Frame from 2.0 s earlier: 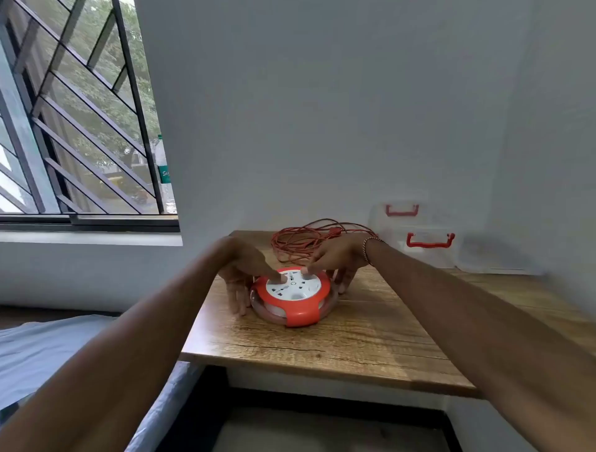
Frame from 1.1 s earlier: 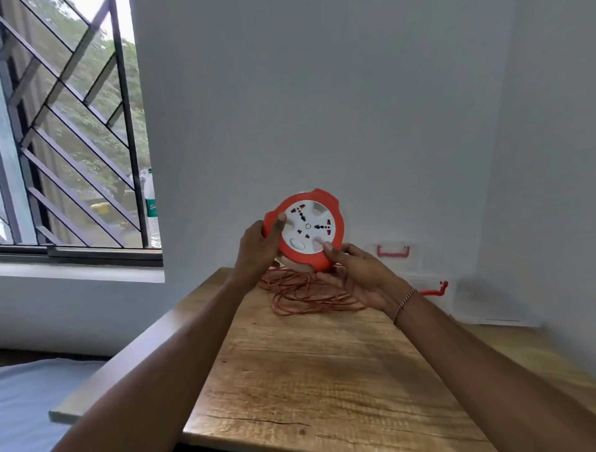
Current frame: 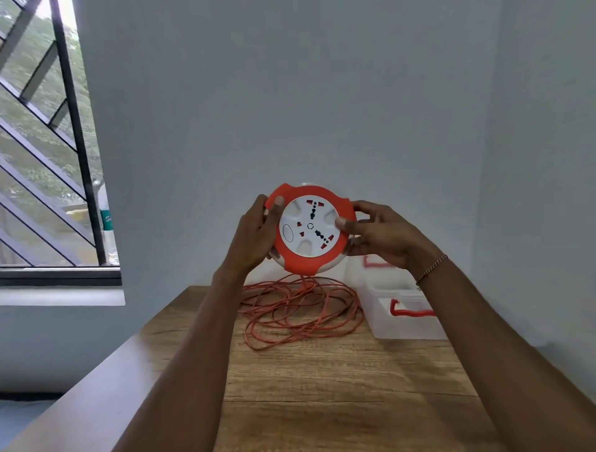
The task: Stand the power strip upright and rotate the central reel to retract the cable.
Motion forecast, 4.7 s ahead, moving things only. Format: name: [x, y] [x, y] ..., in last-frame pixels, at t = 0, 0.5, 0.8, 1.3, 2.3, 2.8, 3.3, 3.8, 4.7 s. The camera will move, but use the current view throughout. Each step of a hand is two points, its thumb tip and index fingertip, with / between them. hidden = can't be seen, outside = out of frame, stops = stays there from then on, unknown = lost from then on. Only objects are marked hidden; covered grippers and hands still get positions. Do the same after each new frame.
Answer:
orange and white extension cord reel: [310, 227] [312, 216] [314, 217] [318, 218] stops
left hand: [281, 200]/[281, 209] [281, 184]/[285, 197] [283, 185]/[286, 193] [288, 184]/[292, 193] [287, 185]/[291, 196] [290, 184]/[293, 198] [285, 182]/[289, 193] [288, 184]/[292, 194] [288, 183]/[294, 194]
right hand: [336, 222]/[337, 209] [336, 229]/[314, 223] [328, 249]/[310, 229] [325, 239]/[309, 205] [330, 253]/[307, 225] [306, 230]/[321, 195] [331, 241]/[314, 221] [317, 237]/[313, 199] [329, 247]/[308, 218]

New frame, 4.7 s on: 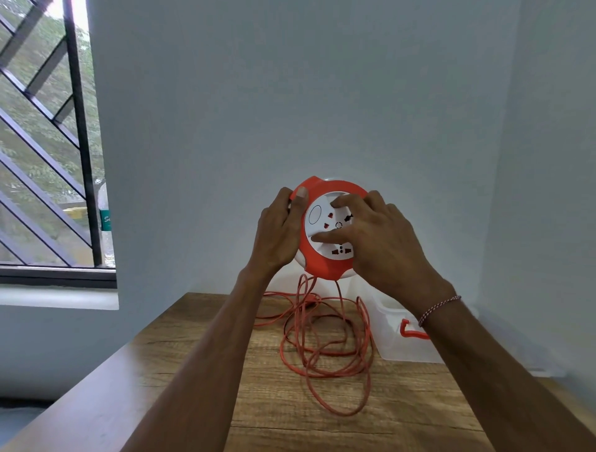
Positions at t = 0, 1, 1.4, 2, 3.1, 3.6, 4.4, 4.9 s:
orange and white extension cord reel: [332, 227] [337, 223] [338, 226] [341, 223] [345, 224] [340, 221] [345, 223] [339, 220]
right hand: [341, 261]/[320, 230] [330, 232]/[341, 202] [349, 261]/[325, 228] [328, 233]/[342, 198] [328, 228]/[349, 196] [356, 250]/[327, 221] [332, 221]/[349, 193] [348, 252]/[327, 227]

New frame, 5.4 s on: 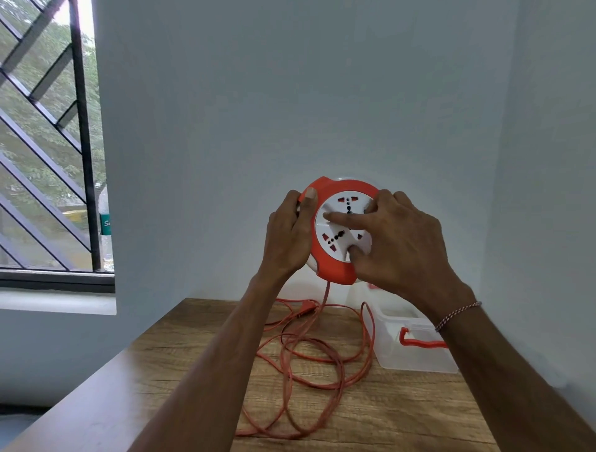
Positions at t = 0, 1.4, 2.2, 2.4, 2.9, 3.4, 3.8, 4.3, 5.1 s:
orange and white extension cord reel: [345, 229] [347, 224] [345, 226] [347, 223] [337, 211] [335, 213] [330, 214] [344, 224] [346, 223]
left hand: [308, 191]/[312, 204] [306, 187]/[310, 201] [307, 188]/[312, 202] [305, 187]/[311, 201] [286, 179]/[304, 191] [289, 182]/[302, 198] [283, 182]/[297, 201] [305, 186]/[311, 205] [306, 186]/[312, 200]
right hand: [339, 250]/[336, 209] [332, 221]/[356, 193] [345, 251]/[335, 209] [331, 231]/[350, 190] [375, 194]/[381, 197] [373, 199]/[378, 204] [364, 210]/[365, 185] [350, 257]/[321, 216] [352, 221]/[356, 202]

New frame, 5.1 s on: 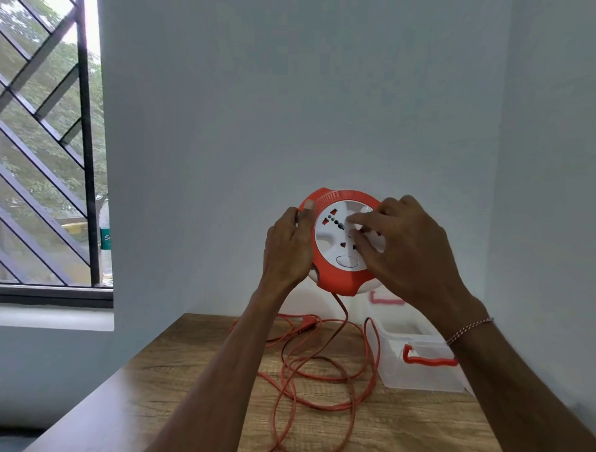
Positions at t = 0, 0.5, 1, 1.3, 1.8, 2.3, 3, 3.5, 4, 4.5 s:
left hand: [307, 202]/[313, 216] [311, 204]/[315, 218] [312, 205]/[317, 222] [308, 202]/[314, 218] [314, 202]/[318, 227] [308, 201]/[316, 215] [313, 204]/[319, 219] [309, 202]/[316, 213] [310, 202]/[320, 222] [309, 202]/[317, 232]
right hand: [353, 238]/[356, 219] [347, 266]/[333, 226] [343, 238]/[357, 216] [357, 268]/[328, 235] [336, 252]/[349, 214] [358, 261]/[335, 237] [334, 250]/[354, 214] [362, 253]/[342, 234] [348, 270]/[339, 230] [331, 242]/[357, 212]

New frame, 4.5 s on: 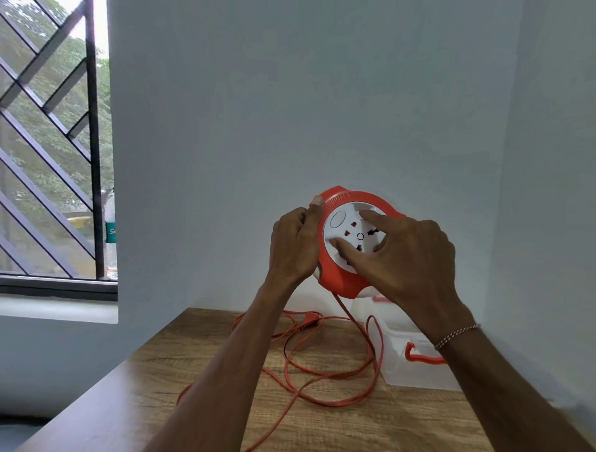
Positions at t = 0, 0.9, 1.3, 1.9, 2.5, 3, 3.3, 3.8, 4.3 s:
left hand: [315, 198]/[322, 228] [312, 199]/[323, 221] [315, 199]/[329, 216] [312, 197]/[318, 208] stops
right hand: [337, 237]/[363, 208] [356, 265]/[339, 223] [342, 236]/[364, 208] [359, 268]/[332, 232] [341, 243]/[362, 208] [367, 253]/[345, 225] [355, 269]/[336, 230] [341, 237]/[365, 205] [366, 263]/[341, 234]

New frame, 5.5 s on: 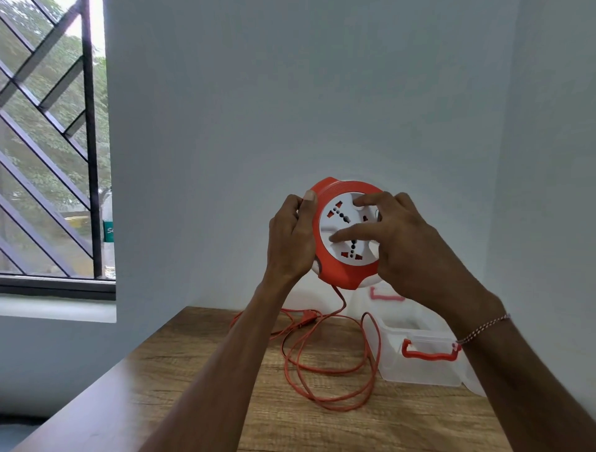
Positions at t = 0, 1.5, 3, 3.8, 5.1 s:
right hand: [362, 262]/[337, 229] [356, 260]/[335, 221] [345, 256]/[346, 212] [362, 264]/[336, 230] [362, 265]/[334, 227]

